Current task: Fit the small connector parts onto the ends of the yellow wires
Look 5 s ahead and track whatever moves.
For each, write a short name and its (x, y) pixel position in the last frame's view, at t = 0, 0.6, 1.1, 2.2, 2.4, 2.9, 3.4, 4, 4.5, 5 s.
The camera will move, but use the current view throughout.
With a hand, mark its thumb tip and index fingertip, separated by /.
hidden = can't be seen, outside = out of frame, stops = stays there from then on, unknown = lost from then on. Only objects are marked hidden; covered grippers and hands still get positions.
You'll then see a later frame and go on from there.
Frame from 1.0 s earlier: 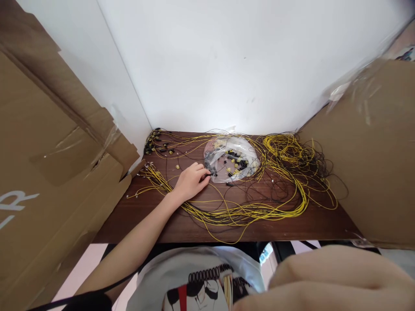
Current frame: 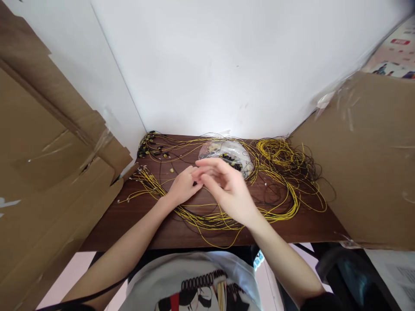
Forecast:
small black connector sleeve: (203, 177) (202, 176) (208, 166) (199, 164) (193, 161) (195, 162) (196, 163) (202, 168) stops
right hand: (205, 175)/(196, 163) (203, 177)/(204, 175) (207, 168)/(210, 167) (201, 174)/(206, 179) (197, 181)/(203, 185) (198, 177)/(200, 180) (199, 180)/(201, 181) (209, 167)/(210, 170) (206, 171)/(205, 173) (210, 167)/(209, 171)

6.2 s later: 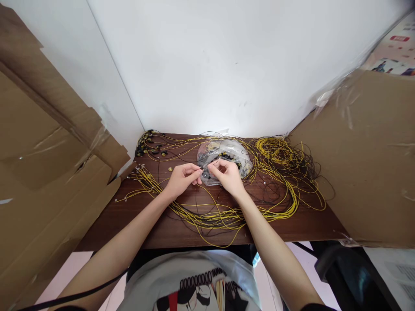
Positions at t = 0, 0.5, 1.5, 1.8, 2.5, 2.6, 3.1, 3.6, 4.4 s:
right hand: (209, 166)/(209, 172) (207, 166)/(207, 167) (213, 162)/(213, 162) (211, 164)/(214, 164) (207, 168)/(207, 163) (207, 167)/(208, 164) (209, 165)/(210, 165) (207, 166)/(208, 165) (206, 168)/(205, 167)

